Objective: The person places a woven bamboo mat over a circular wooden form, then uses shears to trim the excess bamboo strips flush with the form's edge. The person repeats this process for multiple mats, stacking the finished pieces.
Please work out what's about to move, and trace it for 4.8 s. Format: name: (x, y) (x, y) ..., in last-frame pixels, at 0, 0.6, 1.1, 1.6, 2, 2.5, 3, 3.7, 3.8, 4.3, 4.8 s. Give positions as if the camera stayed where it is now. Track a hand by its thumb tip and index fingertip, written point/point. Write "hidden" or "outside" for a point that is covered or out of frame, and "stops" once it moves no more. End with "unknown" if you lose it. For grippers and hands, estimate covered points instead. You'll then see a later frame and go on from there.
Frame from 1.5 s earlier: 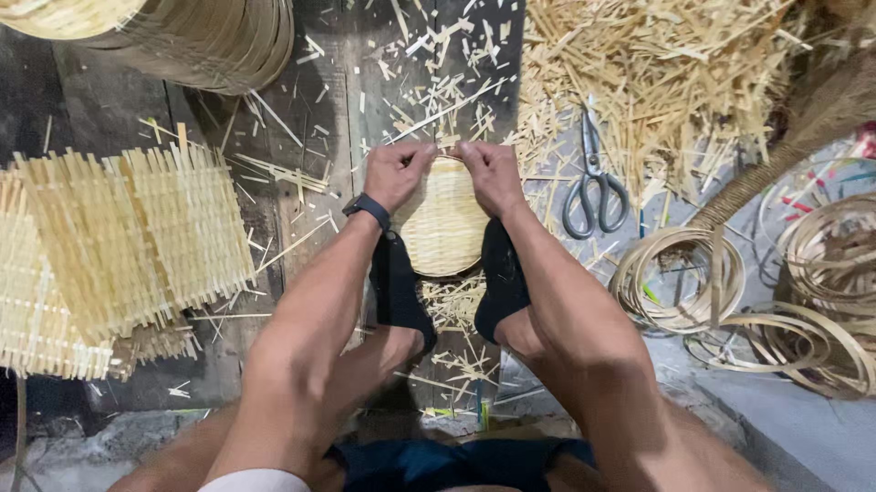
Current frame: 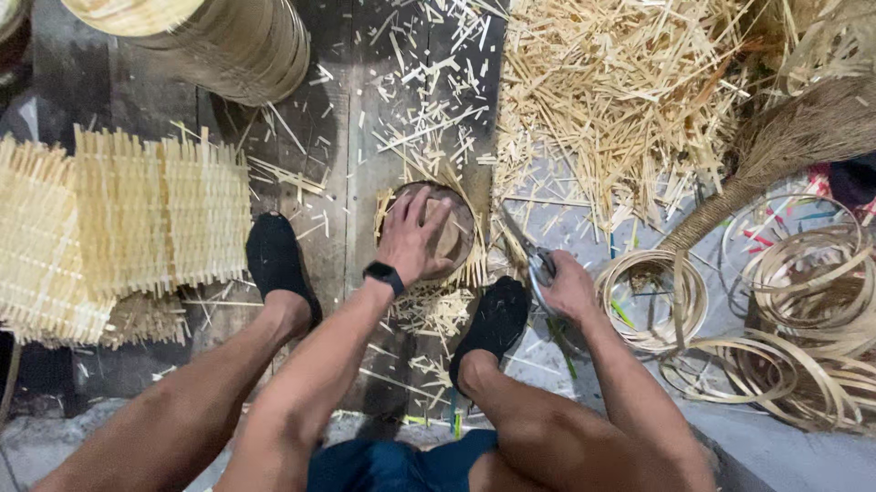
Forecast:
metal shears: (534, 257) (505, 230) (495, 221) (491, 215) (489, 216) (484, 213) (485, 215) (488, 215) (483, 212) (478, 209) (474, 206)
round wooden form: (433, 230) (427, 234) (433, 239) (433, 235) (431, 240) (428, 239) (428, 237) (426, 240) (430, 243) (426, 242) (422, 245)
left hand: (447, 266)/(448, 203) (451, 263)/(439, 204) (439, 277)/(460, 216) (448, 270)/(439, 201) (437, 282)/(454, 218) (439, 279)/(455, 226) (437, 279)/(445, 220) (444, 272)/(431, 209) (442, 277)/(444, 213) (438, 277)/(452, 223) (427, 275)/(456, 243)
right hand: (529, 274)/(547, 264) (514, 245)/(537, 233) (513, 239)/(535, 223) (507, 238)/(530, 223) (505, 236)/(532, 218) (510, 229)/(522, 213) (506, 235)/(526, 218) (516, 237)/(531, 215) (509, 234)/(525, 215) (506, 230)/(523, 214) (500, 234)/(525, 217)

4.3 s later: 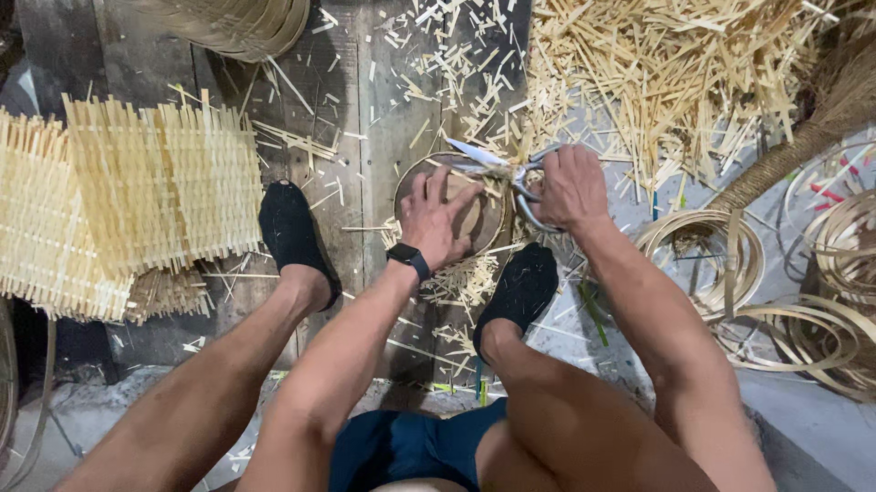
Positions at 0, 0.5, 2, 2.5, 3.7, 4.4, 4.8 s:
metal shears: (513, 174) (509, 170) (629, 147) stops
round wooden form: (450, 205) (446, 208) (462, 217) (460, 217) (496, 233) (599, 185) (594, 193)
round woven bamboo tray: (450, 206) (446, 209) (462, 217) (460, 217) (485, 196) (429, 174) (433, 171)
left hand: (464, 244)/(479, 185) (453, 241)/(485, 207) (428, 160)/(417, 147) (416, 201)/(407, 197) (490, 210)/(480, 166) (382, 196)/(389, 194) (401, 232)/(428, 209)
right hand: (538, 190)/(557, 171) (531, 195)/(560, 174) (511, 203)/(521, 204) (512, 219)/(516, 222) (491, 232)/(505, 205) (579, 194)/(639, 161) (565, 208)/(624, 166)

